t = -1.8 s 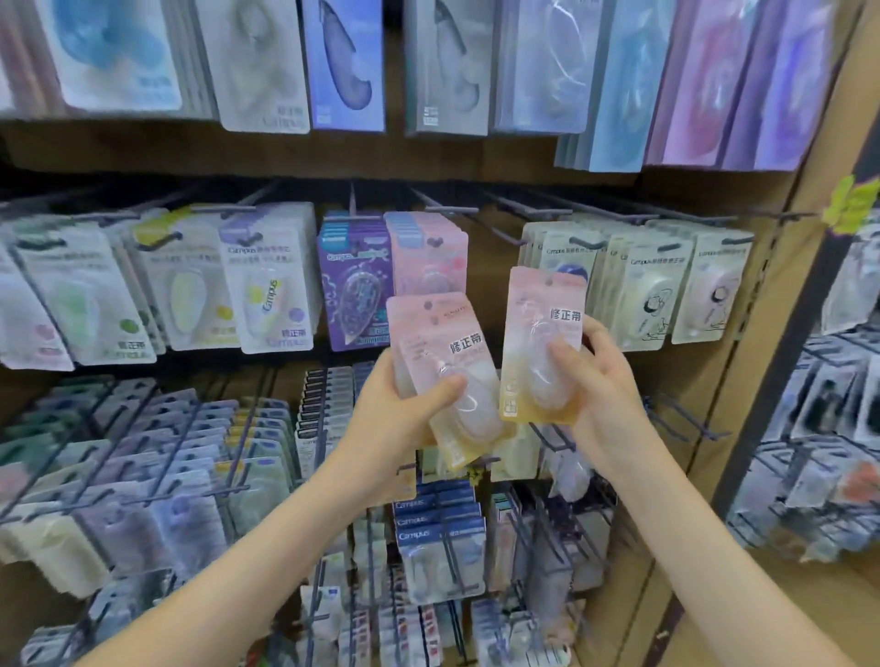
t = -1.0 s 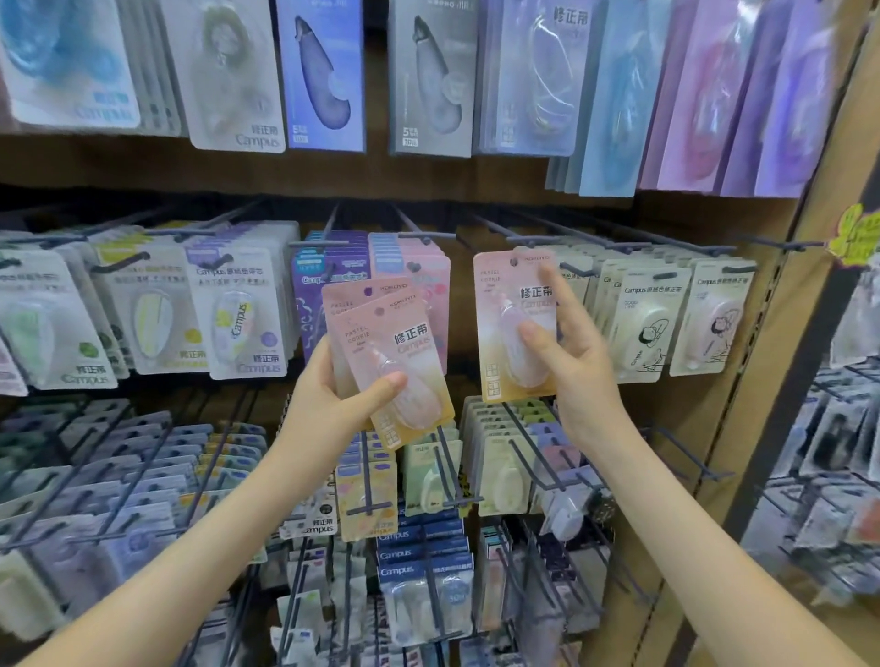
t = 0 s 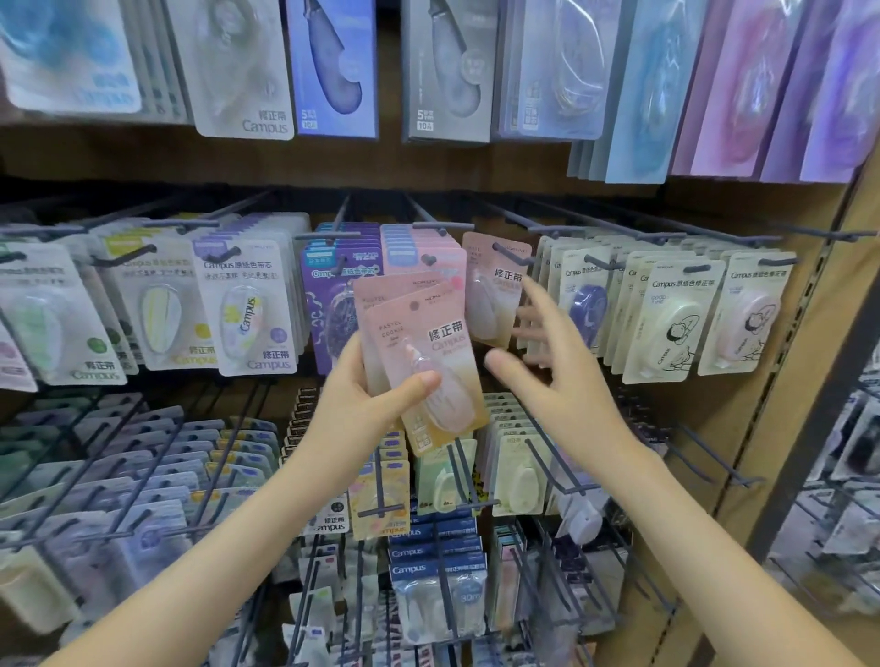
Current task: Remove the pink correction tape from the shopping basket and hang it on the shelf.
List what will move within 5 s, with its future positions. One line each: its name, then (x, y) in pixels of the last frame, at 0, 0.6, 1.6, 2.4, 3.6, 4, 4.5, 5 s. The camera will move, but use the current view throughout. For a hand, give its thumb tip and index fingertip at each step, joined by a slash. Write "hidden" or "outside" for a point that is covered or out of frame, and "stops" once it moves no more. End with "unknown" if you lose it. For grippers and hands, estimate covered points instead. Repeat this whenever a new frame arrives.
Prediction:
pink-yellow correction tape pack: (432, 366) (547, 322) (544, 333) (534, 326) (485, 280) stops
pink-yellow correction tape pack: (374, 330) (450, 358) (422, 361) (414, 358) (507, 331) (543, 317) (534, 323) (509, 309)
left hand: (434, 378)/(416, 327) (470, 363)/(464, 326) (440, 364)/(437, 334) (432, 362)/(427, 329) (522, 349)/(518, 301) (520, 358)/(506, 310) (437, 347)/(445, 288) (426, 344)/(441, 285)
right hand: (484, 349)/(520, 265) (517, 345)/(545, 255) (515, 354)/(541, 268) (508, 349)/(534, 263) (509, 344)/(567, 267) (530, 314)/(590, 229) (523, 317)/(554, 249) (491, 300)/(522, 251)

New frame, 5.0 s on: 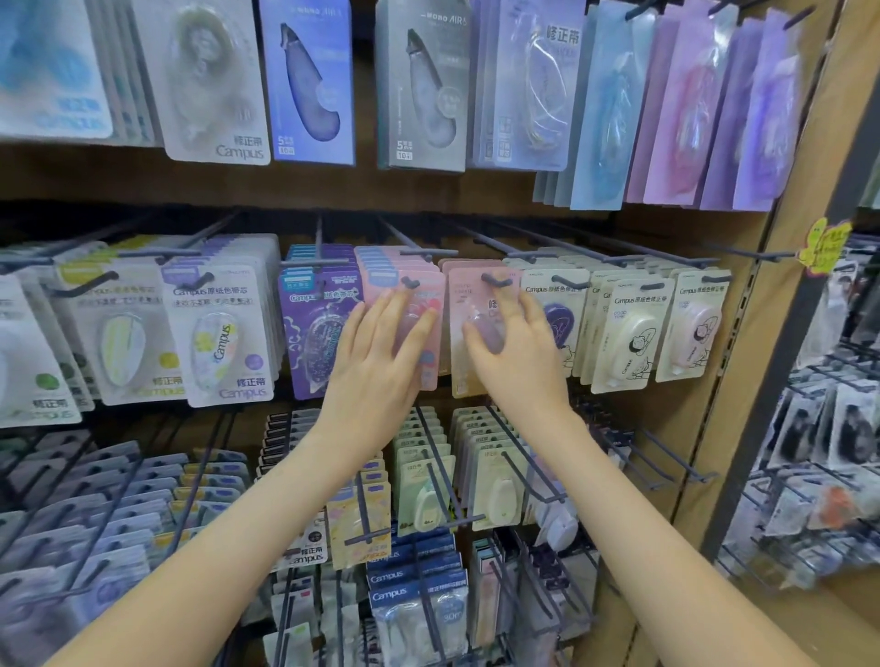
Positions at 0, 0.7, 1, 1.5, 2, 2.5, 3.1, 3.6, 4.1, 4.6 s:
pink-yellow correction tape pack: (484, 327) (459, 312) stops
pink-yellow correction tape pack: hidden hidden hidden outside outside outside outside outside (532, 439) (510, 337)
pink-yellow correction tape pack: hidden hidden hidden outside outside outside outside outside (446, 486) (409, 381)
left hand: (406, 364)/(420, 306) (641, 585)/(625, 520) outside outside outside outside outside outside (470, 548)/(432, 441) (435, 425)/(385, 334)
right hand: (470, 320)/(496, 272) (651, 555)/(634, 505) outside outside outside outside outside outside (533, 489)/(564, 409) (505, 392)/(528, 319)

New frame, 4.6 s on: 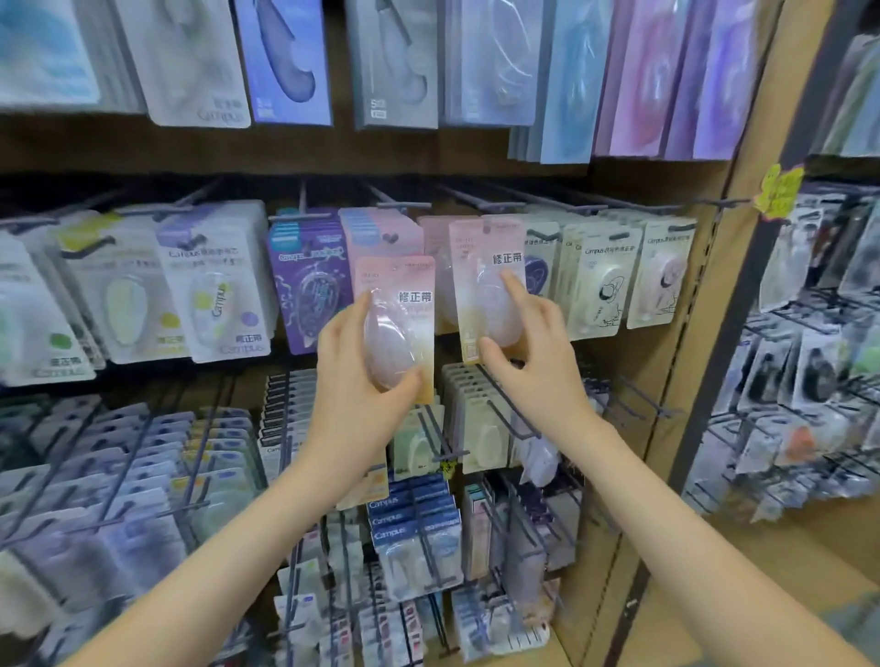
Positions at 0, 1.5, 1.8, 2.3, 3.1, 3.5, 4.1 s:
pink-yellow correction tape pack: (488, 289) (468, 264) (468, 264) (468, 264) hidden hidden hidden
pink-yellow correction tape pack: (395, 330) (419, 323) (466, 299) (481, 289) (464, 281) stops
left hand: (419, 367)/(370, 286) (434, 365)/(395, 291) (482, 357)/(443, 277) (413, 338)/(402, 274) (436, 349)/(427, 288) (667, 502)/(657, 462) outside
right hand: (483, 337)/(503, 269) (460, 315)/(476, 272) (466, 329)/(497, 263) (490, 306)/(497, 230) (479, 321)/(490, 259) (671, 492)/(657, 451) outside

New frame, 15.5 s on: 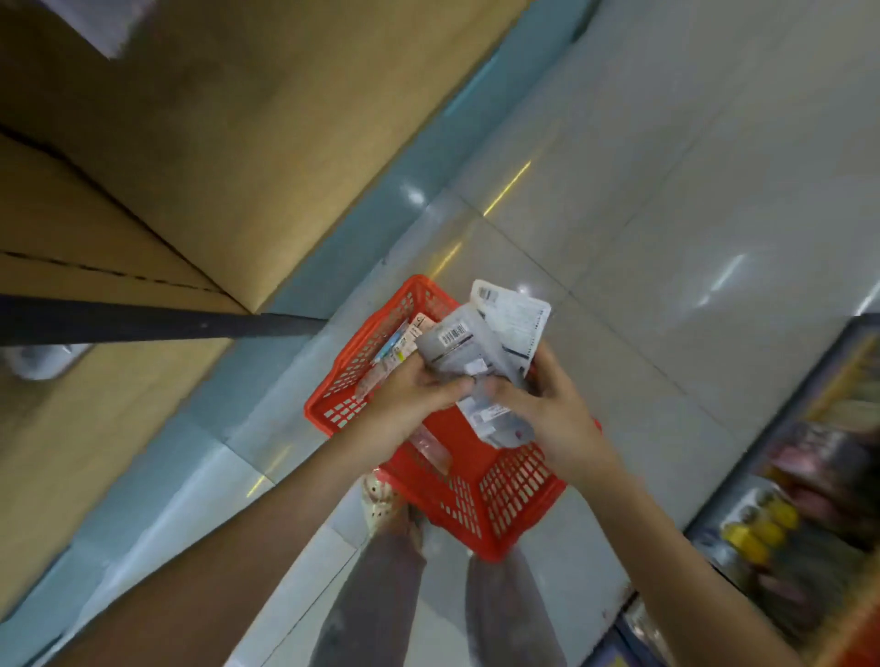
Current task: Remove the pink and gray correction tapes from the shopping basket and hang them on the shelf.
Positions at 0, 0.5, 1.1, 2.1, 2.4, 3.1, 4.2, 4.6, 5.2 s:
left hand: (475, 391)/(469, 362) outside/(177, 550) unknown

